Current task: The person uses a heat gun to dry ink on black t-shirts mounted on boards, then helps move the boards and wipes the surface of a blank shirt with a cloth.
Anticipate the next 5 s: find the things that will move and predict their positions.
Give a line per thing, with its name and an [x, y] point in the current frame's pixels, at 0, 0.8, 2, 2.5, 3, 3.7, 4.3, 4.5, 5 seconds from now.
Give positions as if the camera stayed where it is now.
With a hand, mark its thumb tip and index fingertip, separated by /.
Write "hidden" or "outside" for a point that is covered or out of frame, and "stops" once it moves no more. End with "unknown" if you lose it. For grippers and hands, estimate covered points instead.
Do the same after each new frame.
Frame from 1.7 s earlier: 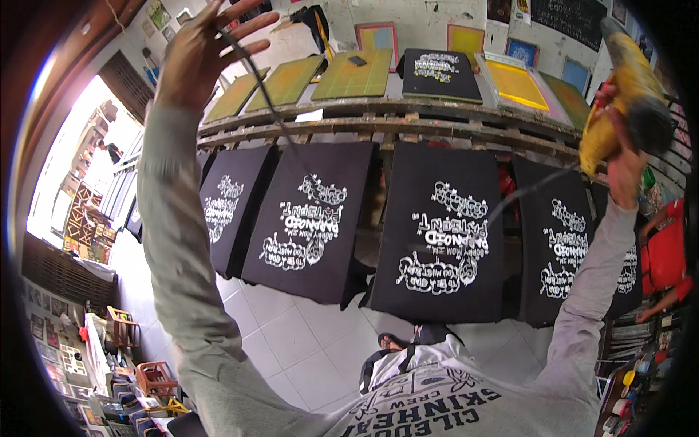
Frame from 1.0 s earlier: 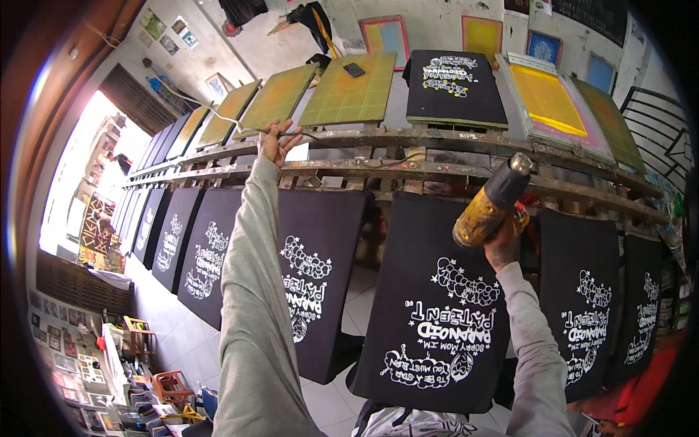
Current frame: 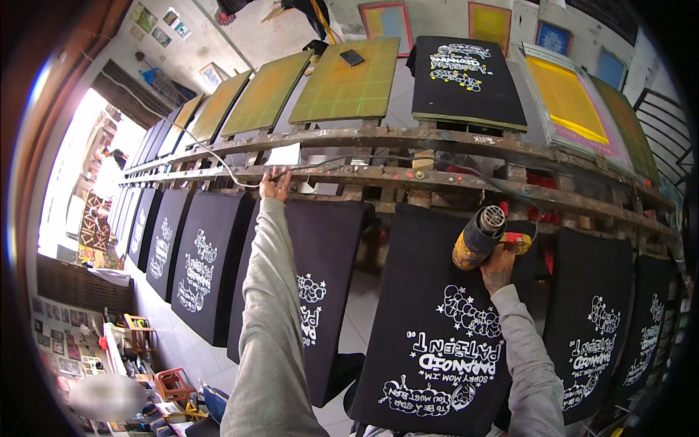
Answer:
yellow and black heat gun: [483, 237] [500, 234] hidden hidden hidden hidden hidden hidden hidden
black and white power cord: [295, 168] [269, 190] hidden hidden hidden hidden hidden hidden hidden
left hand: [267, 171]/[269, 171] [274, 187]/[267, 193] [192, 392]/[194, 391] [221, 414]/[224, 415] [165, 402]/[168, 403] [153, 373]/[154, 374] [117, 300]/[119, 303] [116, 280]/[117, 282] [112, 227]/[114, 225]
right hand: [478, 259]/[490, 244] [505, 266]/[514, 244] [191, 373]/[176, 361] [164, 362]/[160, 359] [203, 344]/[211, 351] [171, 326]/[172, 329] [139, 298]/[143, 295] [130, 280]/[133, 277] [117, 235]/[119, 234]

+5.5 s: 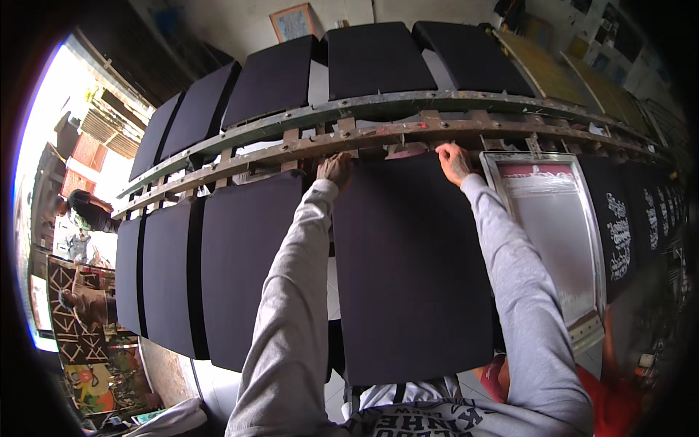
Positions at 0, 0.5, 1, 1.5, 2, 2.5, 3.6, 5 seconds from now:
blank black t-shirt: [413, 262] [402, 260] [404, 263] [396, 252] [391, 263] [398, 288] stops
left hand: [352, 164]/[348, 157] [350, 168]/[348, 161] [361, 202]/[352, 183] [341, 152]/[334, 153] [344, 156]/[330, 145] [323, 374]/[329, 376] [373, 358]/[369, 362] [372, 365]/[370, 367]
right hand: [439, 151]/[437, 149] [418, 150]/[420, 151] [438, 193]/[446, 174] [428, 146]/[421, 141] [420, 144]/[417, 131] [492, 345]/[479, 361] [442, 344]/[443, 341] [440, 353]/[451, 356]

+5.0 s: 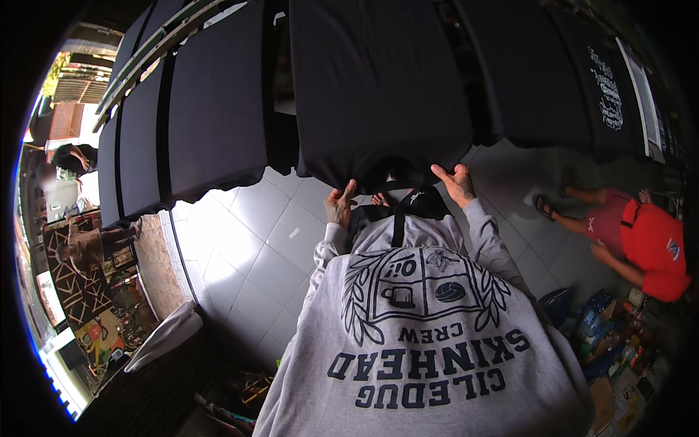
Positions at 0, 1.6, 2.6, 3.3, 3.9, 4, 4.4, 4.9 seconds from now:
blank black t-shirt: [377, 87] [375, 68] [371, 89] [378, 52] stops
left hand: [353, 180]/[351, 188] outside/[285, 3] [281, 62]/[297, 68] [526, 187]/[524, 183] [563, 147]/[563, 162] [570, 141]/[572, 159] [570, 156]/[576, 174] [571, 169]/[572, 186]
right hand: [432, 168]/[445, 178] outside unknown

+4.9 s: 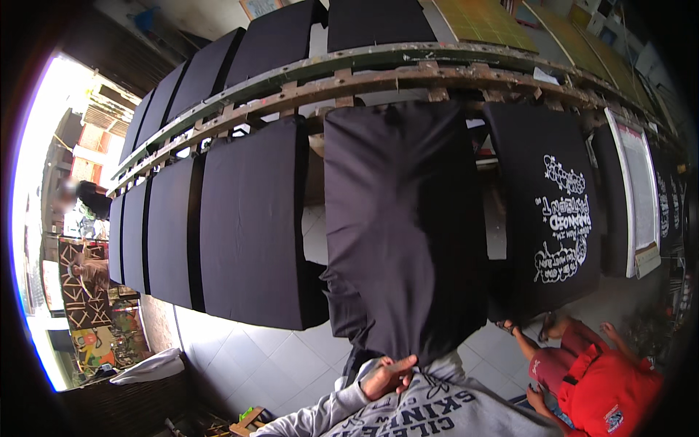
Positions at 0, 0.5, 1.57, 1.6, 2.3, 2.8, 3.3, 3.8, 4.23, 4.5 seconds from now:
left hand: [414, 352]/[402, 373] [391, 367]/[399, 371] [320, 105]/[316, 105] [322, 104]/[318, 105] [314, 333]/[328, 328] [305, 303]/[307, 298] [310, 298]/[315, 299] [359, 324]/[364, 319] [367, 331]/[363, 337] [341, 323]/[339, 324]
right hand: [460, 367]/[450, 366] [423, 386]/[415, 373] [455, 88]/[458, 88] [456, 87]/[459, 87] [498, 300]/[483, 324] [501, 291]/[493, 284] [495, 301]/[490, 294] [466, 316]/[460, 309] [461, 323]/[459, 320] [478, 302]/[480, 306]

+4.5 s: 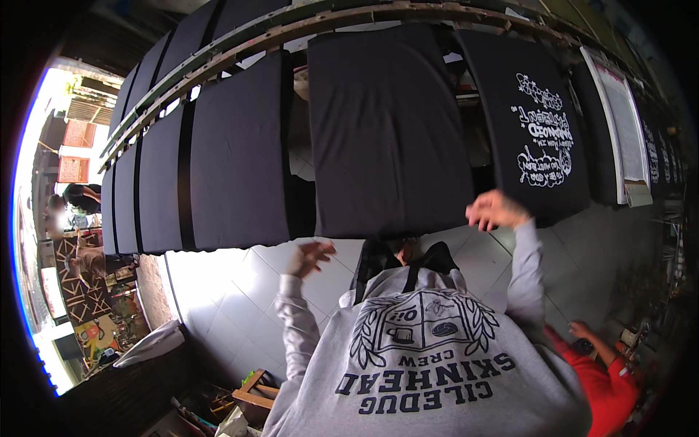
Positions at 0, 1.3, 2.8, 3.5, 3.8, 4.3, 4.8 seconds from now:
blank black t-shirt: [386, 133] [392, 141] [389, 155] [392, 155] [390, 144] [387, 135] [387, 135]
left hand: [331, 240]/[330, 245] [310, 46]/[300, 55] [364, 242]/[360, 256] [371, 245]/[367, 250] [365, 248]/[352, 234] [366, 239]/[356, 231] [298, 221]/[310, 221]
right hand: [470, 210]/[472, 216] [431, 31]/[443, 37] [445, 242]/[454, 249] [447, 242]/[453, 246] [455, 245]/[460, 231] [437, 238]/[444, 229] [496, 185]/[492, 187]

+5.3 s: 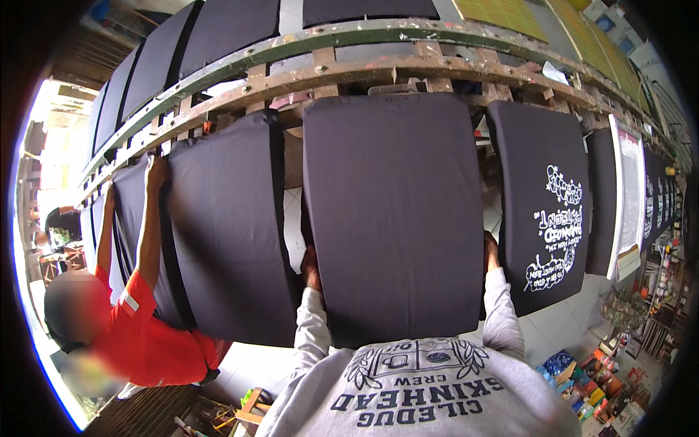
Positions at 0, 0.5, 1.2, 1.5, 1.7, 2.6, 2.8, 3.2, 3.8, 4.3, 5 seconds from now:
blank black t-shirt: [393, 219] [391, 216] [388, 214] [382, 211] [381, 212] [394, 245] [399, 237] [395, 216] [385, 208] [361, 229] [384, 217]
small white cloth: [555, 73] [555, 73] [555, 73] [555, 73] [555, 73] [555, 73] [555, 73] [555, 73] [555, 73] [519, 59] [432, 295]
left hand: [314, 255]/[323, 248] [306, 112]/[300, 120] [295, 115]/[292, 119] [281, 132]/[293, 134] [295, 197]/[306, 198] [395, 343]/[395, 324] [386, 323]/[386, 316] [380, 314]/[382, 311] [384, 327]/[386, 312] [377, 330]/[376, 320] [382, 322]/[386, 305]
right hand: [482, 237]/[474, 236] [455, 95]/[461, 108] [456, 93]/[459, 101] [469, 111]/[465, 111] [468, 121]/[456, 119] [424, 341]/[418, 323] [424, 325]/[425, 320] [418, 318]/[416, 312] [565, 98]/[566, 96] [534, 65]/[537, 60] [434, 326]/[432, 296]

